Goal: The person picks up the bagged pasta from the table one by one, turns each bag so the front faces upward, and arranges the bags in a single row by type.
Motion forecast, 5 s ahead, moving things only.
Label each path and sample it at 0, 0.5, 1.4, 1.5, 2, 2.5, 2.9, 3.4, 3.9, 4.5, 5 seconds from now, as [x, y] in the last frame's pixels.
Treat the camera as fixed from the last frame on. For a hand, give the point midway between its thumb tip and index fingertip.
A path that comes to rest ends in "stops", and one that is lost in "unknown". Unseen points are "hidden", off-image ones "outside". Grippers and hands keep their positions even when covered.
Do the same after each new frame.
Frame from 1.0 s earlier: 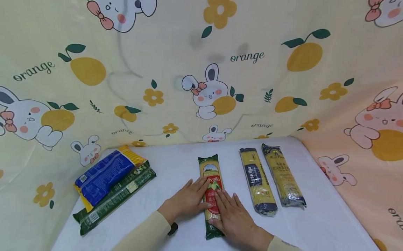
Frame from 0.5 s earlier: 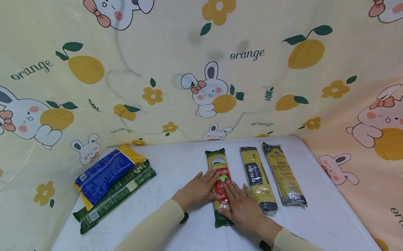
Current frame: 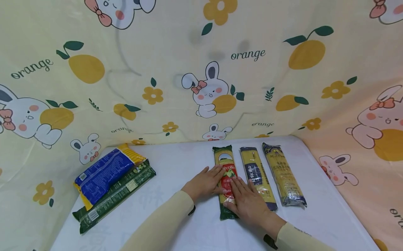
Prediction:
green and red Olivoila spaghetti pack: [117, 195] [117, 195] [117, 191] [117, 191] [121, 188] [152, 182] [166, 181] [168, 187] [167, 188] [173, 188] [185, 191]
left hand: [229, 180] [228, 180] [144, 185] [141, 187] [146, 189] [176, 182] [186, 180] [180, 182] [180, 182] [180, 184] [196, 185]

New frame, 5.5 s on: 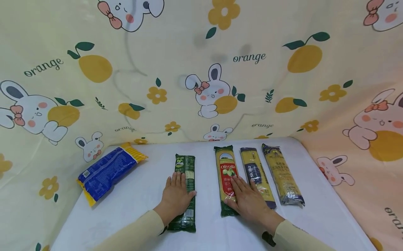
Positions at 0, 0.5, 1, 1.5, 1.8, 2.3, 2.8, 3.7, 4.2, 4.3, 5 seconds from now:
green and red Olivoila spaghetti pack: [184, 192] [185, 197] [186, 198] [185, 197] [185, 198] [189, 186] [195, 177] [203, 173] [201, 171] [200, 172] [198, 176]
left hand: [194, 184] [188, 185] [187, 164] [188, 161] [187, 158] [191, 144] [193, 136] [203, 139] [193, 141] [191, 141] [189, 141]
right hand: [232, 189] [233, 194] [205, 220] [201, 223] [202, 223] [204, 218] [208, 209] [208, 209] [216, 194] [215, 192] [212, 200]

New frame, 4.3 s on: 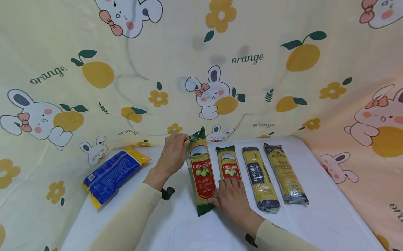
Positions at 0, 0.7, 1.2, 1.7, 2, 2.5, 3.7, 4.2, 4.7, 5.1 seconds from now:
green and red Olivoila spaghetti pack: [202, 172] [200, 177] [202, 186] [203, 190] [203, 190] [205, 194] [207, 187] [209, 181] stops
left hand: [193, 143] [191, 142] [195, 150] [196, 154] [197, 155] [200, 156] [209, 199] [210, 193] [204, 189] [166, 169]
right hand: [218, 192] [215, 200] [215, 210] [216, 212] [215, 211] [216, 211] [213, 201] unknown

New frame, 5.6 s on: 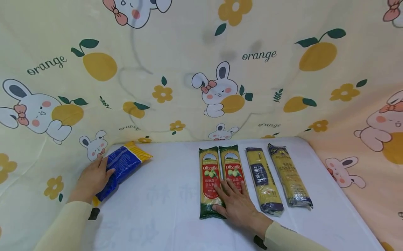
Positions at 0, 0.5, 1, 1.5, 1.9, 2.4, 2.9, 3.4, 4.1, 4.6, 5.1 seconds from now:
blue and yellow orecchiette bag: [117, 169] [118, 169] [136, 177] [158, 183] [164, 191] [167, 196] [167, 196] [168, 195] [168, 194] [164, 193] [182, 171]
left hand: [115, 164] [115, 172] [132, 179] [155, 190] [162, 200] [164, 204] [174, 170] [190, 163] [188, 161] [181, 156] [172, 138]

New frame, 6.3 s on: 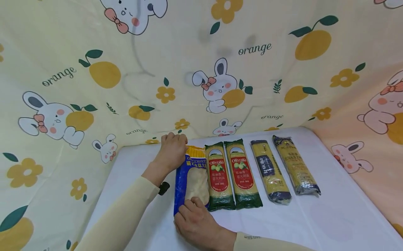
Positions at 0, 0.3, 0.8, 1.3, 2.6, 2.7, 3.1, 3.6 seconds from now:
blue and yellow orecchiette bag: [192, 181] [189, 182] [182, 184] [179, 185] [180, 178] stops
left hand: [189, 146] [183, 148] [174, 151] [169, 154] [169, 148] [169, 146] [169, 146] [191, 172]
right hand: [182, 221] [177, 222] [181, 218] [202, 200] [199, 194] [199, 191] [194, 188] [205, 190]

